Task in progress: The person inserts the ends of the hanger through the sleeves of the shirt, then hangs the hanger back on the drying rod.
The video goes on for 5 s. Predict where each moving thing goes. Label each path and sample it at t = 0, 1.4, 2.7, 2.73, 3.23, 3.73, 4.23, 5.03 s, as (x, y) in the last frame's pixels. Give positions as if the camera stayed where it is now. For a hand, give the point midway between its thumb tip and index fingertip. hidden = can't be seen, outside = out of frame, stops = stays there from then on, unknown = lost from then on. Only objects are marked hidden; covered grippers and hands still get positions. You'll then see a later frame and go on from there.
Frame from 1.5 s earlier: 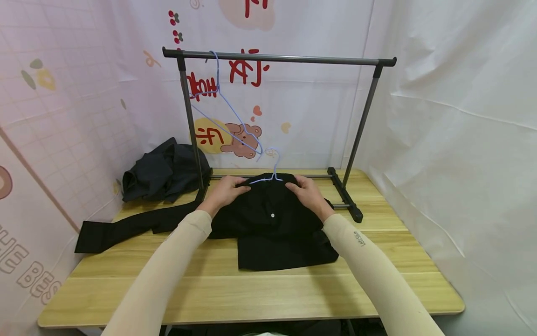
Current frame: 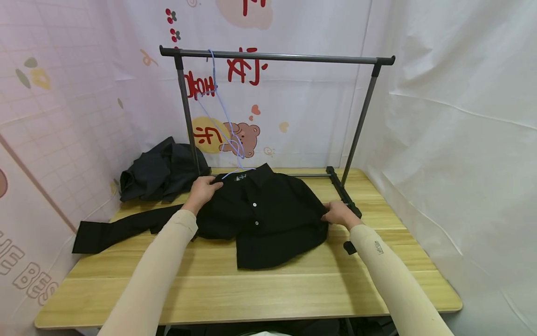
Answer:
black button-up shirt: (262, 213) (250, 204) (250, 205) (250, 205) (252, 207) (258, 212) (261, 208) (260, 191)
light blue hanger: (240, 166) (229, 165) (232, 167) (233, 167) (242, 169) (256, 177) (262, 171) (295, 150)
left hand: (219, 180) (208, 178) (212, 183) (213, 183) (221, 182) (235, 190) (241, 182) (197, 189)
right hand: (324, 218) (382, 196) unknown

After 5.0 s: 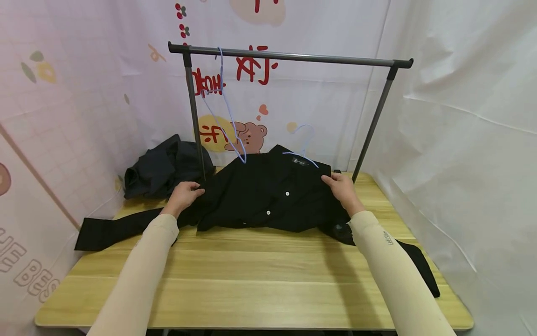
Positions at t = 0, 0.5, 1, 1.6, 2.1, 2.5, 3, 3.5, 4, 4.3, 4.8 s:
black button-up shirt: (267, 194) (268, 190) (271, 191) (276, 190) (274, 186) (278, 189) (277, 190) (276, 189) (262, 193) (272, 200) (272, 200)
light blue hanger: (304, 153) (314, 147) (314, 148) (321, 150) (334, 146) (330, 148) (330, 151) (337, 149) (343, 146) (337, 149) (336, 151)
left hand: (202, 190) (176, 202) (200, 201) (203, 204) (193, 180) (195, 198) (195, 230) (168, 185) (140, 160) (152, 179) (200, 229)
right hand: (326, 181) (339, 178) (337, 179) (341, 181) (350, 179) (348, 181) (346, 184) (352, 182) (356, 180) (352, 182) (351, 184)

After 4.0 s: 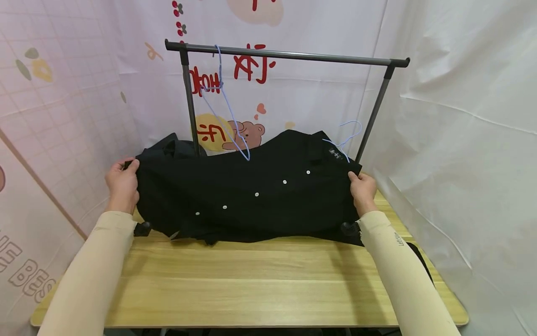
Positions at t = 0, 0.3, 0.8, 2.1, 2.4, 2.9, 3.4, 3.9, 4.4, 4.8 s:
black button-up shirt: (260, 191) (269, 199) (270, 199) (265, 210) (265, 210) (282, 188) (278, 192) stops
light blue hanger: (341, 145) (334, 148) (333, 150) (337, 148) (338, 148) (339, 139) (336, 140) (333, 139) stops
left hand: (136, 159) (149, 178) (197, 228) (211, 262) (208, 250) (199, 200) (227, 211) (289, 248) (278, 226) (327, 255)
right hand: (354, 178) (349, 181) (348, 183) (352, 182) (352, 181) (353, 173) (351, 173) (347, 172) (343, 173) (343, 173)

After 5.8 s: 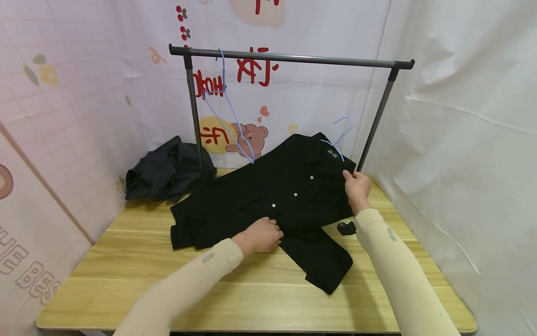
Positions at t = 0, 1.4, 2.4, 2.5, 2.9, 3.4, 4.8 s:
black button-up shirt: (277, 196) (280, 197) (280, 203) (280, 202) (280, 203) (281, 203) (351, 171)
light blue hanger: (336, 143) (350, 146) (352, 147) (352, 146) (350, 145) (350, 144) (395, 74)
left hand: (282, 245) (216, 204) unknown
right hand: (349, 177) (361, 180) (365, 180) (365, 180) (363, 180) (363, 178) (420, 104)

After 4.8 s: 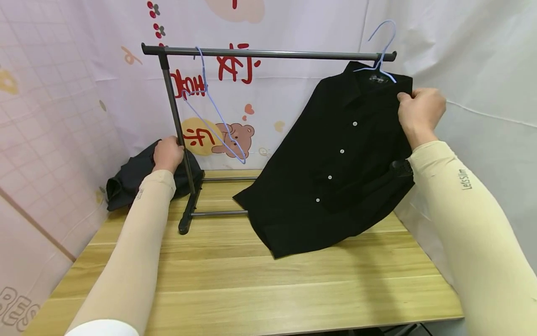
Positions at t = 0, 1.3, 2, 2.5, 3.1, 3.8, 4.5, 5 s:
black button-up shirt: (340, 166) (336, 181) (343, 176) stops
light blue hanger: (378, 66) (360, 89) stops
dark gray shirt: (138, 177) (138, 177) (154, 177) (152, 178) (148, 184) (148, 194) (148, 207) (142, 211)
left hand: (179, 145) (178, 149) (152, 166) (162, 203) (162, 224) (153, 208) (147, 223) (138, 221)
right hand: (404, 96) (368, 102) (291, 160) (279, 178) (282, 190) (282, 192) (285, 192) (287, 196)

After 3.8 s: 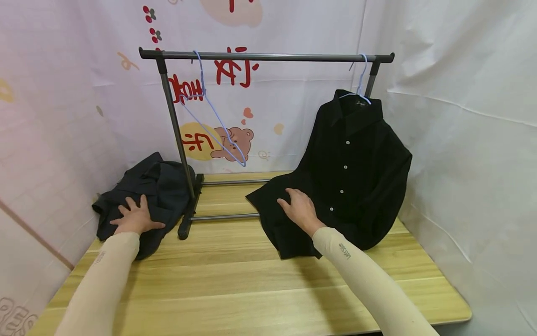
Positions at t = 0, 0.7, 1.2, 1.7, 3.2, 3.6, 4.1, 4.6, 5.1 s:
dark gray shirt: (148, 200) (147, 213) (142, 217) (141, 206) (258, 219) (257, 217) (252, 223) (253, 225) (253, 230)
left hand: (152, 214) (146, 230) (137, 227) (125, 206) (233, 229) (237, 186) (251, 188) (243, 208) (257, 228)
right hand: (283, 195) (286, 195) (288, 199) (293, 197) (293, 225) (296, 183) (267, 210) (273, 219) (286, 205)

